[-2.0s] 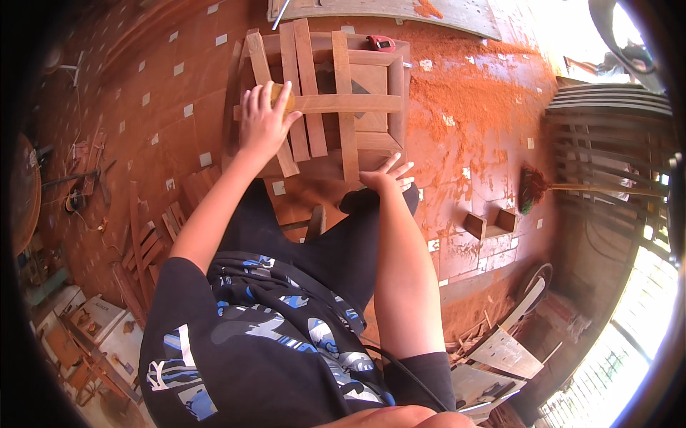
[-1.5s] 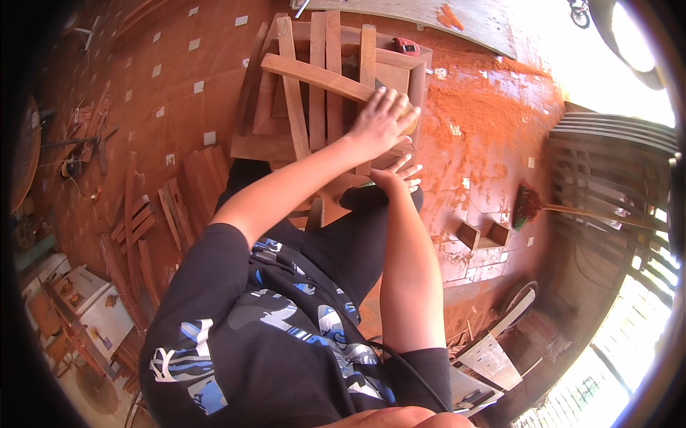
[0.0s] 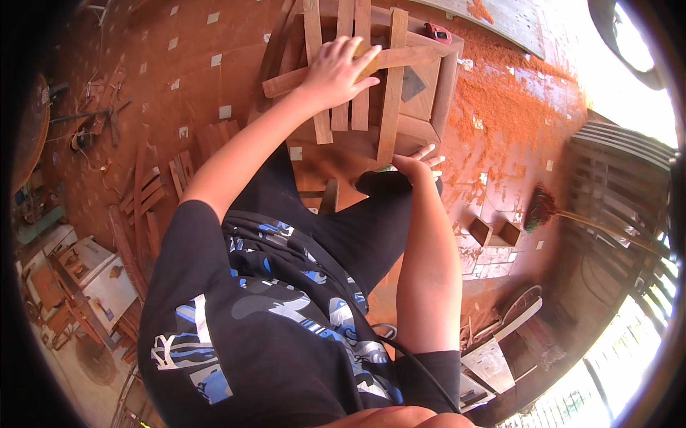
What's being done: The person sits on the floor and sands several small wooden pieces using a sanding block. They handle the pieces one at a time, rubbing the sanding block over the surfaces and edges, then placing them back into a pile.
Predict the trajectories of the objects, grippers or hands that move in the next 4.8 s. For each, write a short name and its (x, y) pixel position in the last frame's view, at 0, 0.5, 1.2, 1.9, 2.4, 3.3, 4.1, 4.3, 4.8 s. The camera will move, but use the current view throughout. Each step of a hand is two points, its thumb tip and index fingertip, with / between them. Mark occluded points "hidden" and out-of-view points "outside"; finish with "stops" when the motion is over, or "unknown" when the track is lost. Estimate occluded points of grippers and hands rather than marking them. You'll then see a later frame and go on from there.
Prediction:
round yellow-brown sanding disc: (364, 58) (388, 57) (381, 51) (404, 40) (408, 75) (415, 54) (415, 26) (426, 33) (340, 47)
flat wooden slat: (354, 65) (346, 67) (350, 62) (342, 65) (345, 68) (353, 59) (360, 52) (360, 52) (353, 55)
left hand: (375, 79)/(380, 46) (393, 75)/(400, 43) (386, 72)/(397, 41) (394, 55)/(408, 31) (404, 89)/(405, 64) (414, 80)/(406, 38) (413, 33)/(406, 24) (415, 35)/(406, 29) (316, 54)/(332, 38)

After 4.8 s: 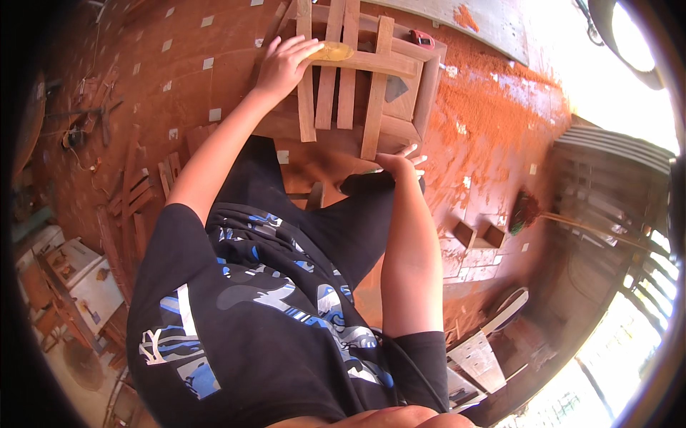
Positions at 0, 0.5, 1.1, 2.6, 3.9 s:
round yellow-brown sanding disc: (331, 51) (339, 56) (356, 90) (371, 95) (393, 93)
flat wooden slat: (343, 59) (344, 52) (367, 90) (374, 99) (367, 98)
left hand: (308, 58)/(324, 42) (318, 80)/(331, 57) (333, 101)/(357, 91) (339, 105)/(344, 69) (320, 103)/(314, 66)
right hand: (365, 148)/(415, 145) (380, 148)/(427, 141) (372, 104)/(394, 99) (384, 107)/(393, 87) (381, 101)/(402, 89)

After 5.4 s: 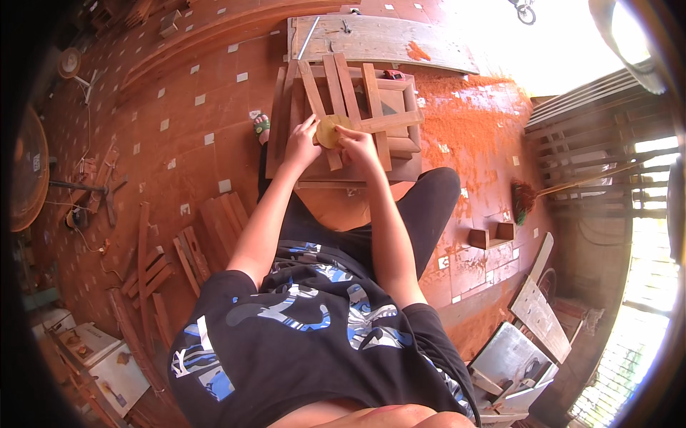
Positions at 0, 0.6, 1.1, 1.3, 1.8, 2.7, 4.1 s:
round yellow-brown sanding disc: (333, 132) (341, 128) (362, 126) (362, 127) (337, 135) (384, 123) (402, 124)
left hand: (322, 145)/(320, 120) (329, 142)/(323, 121) (284, 149)/(267, 148) (284, 150)/(268, 149) (285, 155)/(270, 152) (284, 155)/(268, 152) (280, 156)/(264, 154)
right hand: (343, 138)/(337, 126) (347, 138)/(342, 126) (356, 135)/(365, 126) (346, 137)/(364, 122) (327, 146)/(342, 125) (373, 132)/(383, 120) (404, 123)/(401, 122)

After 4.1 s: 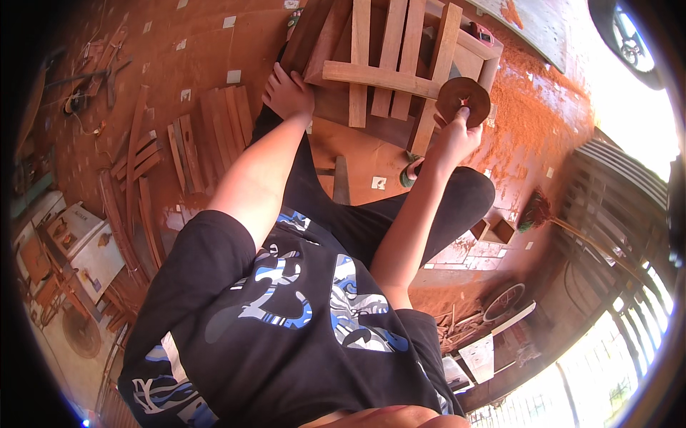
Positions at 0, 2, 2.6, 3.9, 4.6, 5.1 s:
round yellow-brown sanding disc: (463, 103) (447, 88) (442, 84) (441, 83) (463, 98) (406, 79)
right hand: (466, 104)/(463, 97) (448, 97)/(449, 91) (442, 92)/(446, 88) (438, 92)/(448, 85) (452, 111)/(465, 96) (403, 110)/(415, 80)

